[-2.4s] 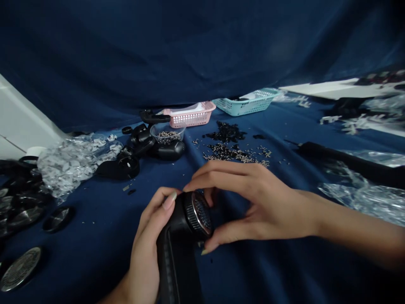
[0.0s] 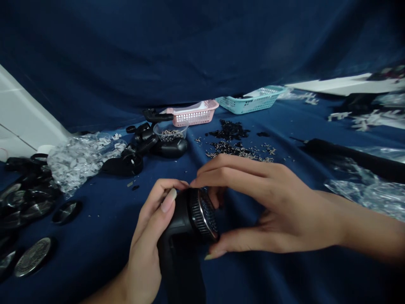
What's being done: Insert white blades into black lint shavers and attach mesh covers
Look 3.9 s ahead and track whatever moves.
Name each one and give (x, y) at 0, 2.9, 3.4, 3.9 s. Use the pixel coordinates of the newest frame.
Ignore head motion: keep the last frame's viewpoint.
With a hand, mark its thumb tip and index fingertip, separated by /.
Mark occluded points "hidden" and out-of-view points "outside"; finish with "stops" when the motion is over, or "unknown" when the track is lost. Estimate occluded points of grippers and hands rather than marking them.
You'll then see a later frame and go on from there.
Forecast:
black lint shaver: (179, 230) (179, 176) (211, 132) (180, 160)
round mesh cover with black rim: (204, 215) (224, 150) hidden hidden
left hand: (173, 189)/(188, 192) (189, 112)/(208, 136) (222, 114)/(228, 104) unknown

